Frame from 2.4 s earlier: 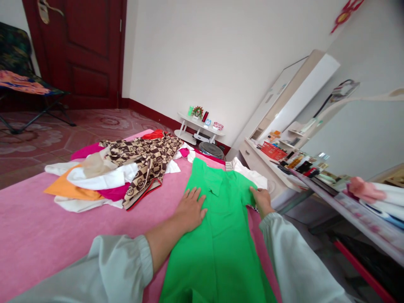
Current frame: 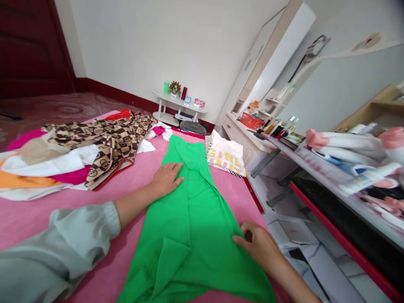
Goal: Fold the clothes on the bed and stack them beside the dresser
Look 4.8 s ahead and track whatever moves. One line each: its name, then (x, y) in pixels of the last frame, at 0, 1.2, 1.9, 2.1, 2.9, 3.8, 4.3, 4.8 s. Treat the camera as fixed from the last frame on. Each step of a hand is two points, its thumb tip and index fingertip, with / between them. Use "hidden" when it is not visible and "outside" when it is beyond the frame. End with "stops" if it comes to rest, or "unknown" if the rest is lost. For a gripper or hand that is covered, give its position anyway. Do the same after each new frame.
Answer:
green buttoned shirt: (188, 215) (183, 201) (185, 194) (185, 195) (184, 199) (180, 211) (179, 219) (185, 175)
left hand: (183, 177)/(183, 164) (179, 155)/(183, 153) (181, 161)/(184, 159) (182, 162)/(185, 158) (176, 158)/(179, 155) (142, 212)/(158, 209) (145, 257)/(158, 263) (172, 159)/(170, 161)
right hand: (234, 237)/(245, 239) (189, 268)/(185, 264) (183, 150)/(181, 144) (185, 144)/(183, 144) (187, 151)/(190, 145) (216, 229)/(203, 218) (202, 273)/(188, 268) unknown

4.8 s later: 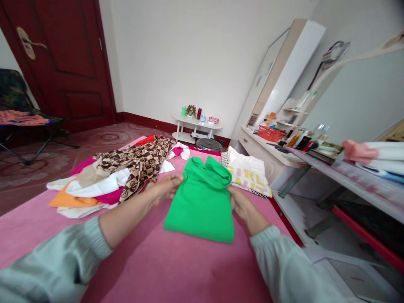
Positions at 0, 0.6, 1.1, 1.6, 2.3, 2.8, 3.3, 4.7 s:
green buttoned shirt: (203, 198) (203, 196) (198, 233) (197, 229) (198, 225) (199, 227) (199, 229) (197, 230)
left hand: (190, 181)/(189, 183) (191, 201)/(192, 189) (173, 234)/(176, 219) (186, 184)/(186, 178) (188, 171)/(188, 171) (187, 184)/(186, 173) (190, 182)/(190, 170) (190, 185)/(184, 185)

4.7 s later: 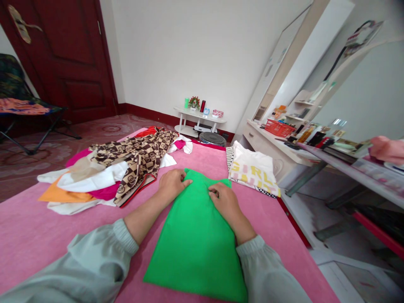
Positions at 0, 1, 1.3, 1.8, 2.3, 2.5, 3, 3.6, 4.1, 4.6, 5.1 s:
left hand: (192, 181)/(186, 180) (211, 206)/(211, 208) (210, 208)/(212, 210) (208, 206)/(211, 190) (204, 184)/(209, 188) (200, 180)/(205, 182) (194, 176)/(190, 165) (183, 166)/(184, 161) (198, 189)/(198, 176) (193, 181)/(181, 186) (197, 190)/(198, 180)
right hand: (213, 192)/(209, 189) (213, 194)/(203, 187) (216, 199)/(213, 200) (221, 187)/(221, 189) (217, 187)/(216, 171) (216, 204)/(216, 174) (229, 183)/(229, 177) (226, 183)/(226, 174) (217, 190)/(214, 184) (224, 189)/(226, 184) (221, 189)/(219, 185)

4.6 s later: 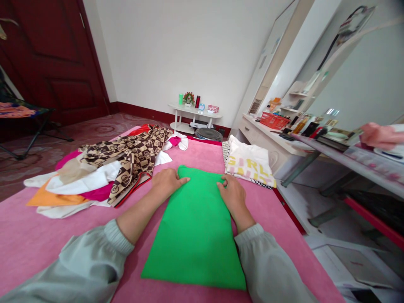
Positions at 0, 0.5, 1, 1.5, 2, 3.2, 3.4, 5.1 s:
green buttoned shirt: (197, 221) (197, 223) (197, 223) (196, 221) (196, 222) (197, 224) (196, 226) (189, 219)
left hand: (189, 177)/(177, 183) (193, 185)/(194, 176) (196, 192)/(196, 184) (190, 174)/(189, 172) (205, 196)/(208, 182) (166, 241)/(171, 206) (163, 250)/(166, 215) (174, 207)/(176, 201)
right hand: (221, 183)/(223, 178) (217, 183)/(215, 179) (218, 187)/(214, 171) (217, 186)/(215, 171) (206, 188)/(203, 177) (226, 219)/(224, 206) (203, 198)/(200, 189) (235, 190)/(233, 182)

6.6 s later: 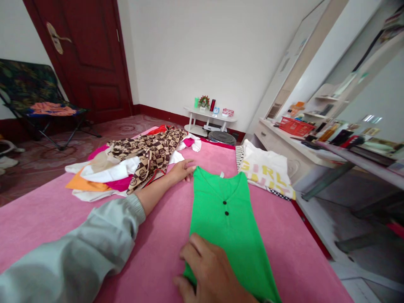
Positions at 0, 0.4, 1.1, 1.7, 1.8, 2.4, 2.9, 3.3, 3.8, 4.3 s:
green buttoned shirt: (226, 229) (224, 226) (221, 220) (220, 226) (220, 226) (220, 226) (222, 226) (220, 230) (220, 234) (215, 242)
left hand: (197, 169)/(196, 165) (199, 165)/(199, 168) (208, 170)/(210, 169) (223, 199)/(221, 178) (221, 200)/(218, 179) (211, 207)/(204, 185) (211, 204)/(206, 186) (192, 193)/(191, 202) (201, 239)/(193, 233) (223, 198)/(223, 204)
right hand: (180, 279)/(181, 265) (184, 278)/(185, 269) (211, 227)/(210, 222) (224, 208)/(235, 193) (224, 209)/(235, 194) (247, 207)/(248, 199) (251, 209)/(252, 208) (245, 219)/(256, 221) (250, 225)/(247, 203) (222, 211)/(221, 219)

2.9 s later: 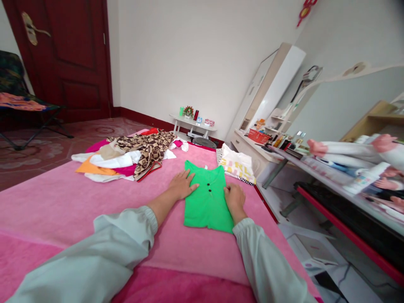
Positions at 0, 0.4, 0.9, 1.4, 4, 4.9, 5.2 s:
green buttoned shirt: (208, 198) (207, 198) (207, 197) (205, 195) (234, 163) (235, 162) (231, 156)
left hand: (199, 185)/(194, 174) (186, 177)/(184, 184) (194, 203)/(188, 199) (209, 172)/(209, 179) (198, 171)/(198, 162) stops
right hand: (226, 188)/(227, 189) (223, 194)/(230, 196) (226, 196)/(224, 183) (208, 181)/(207, 190) (242, 164)/(246, 163) (242, 161)/(244, 159) (231, 162)/(234, 160)

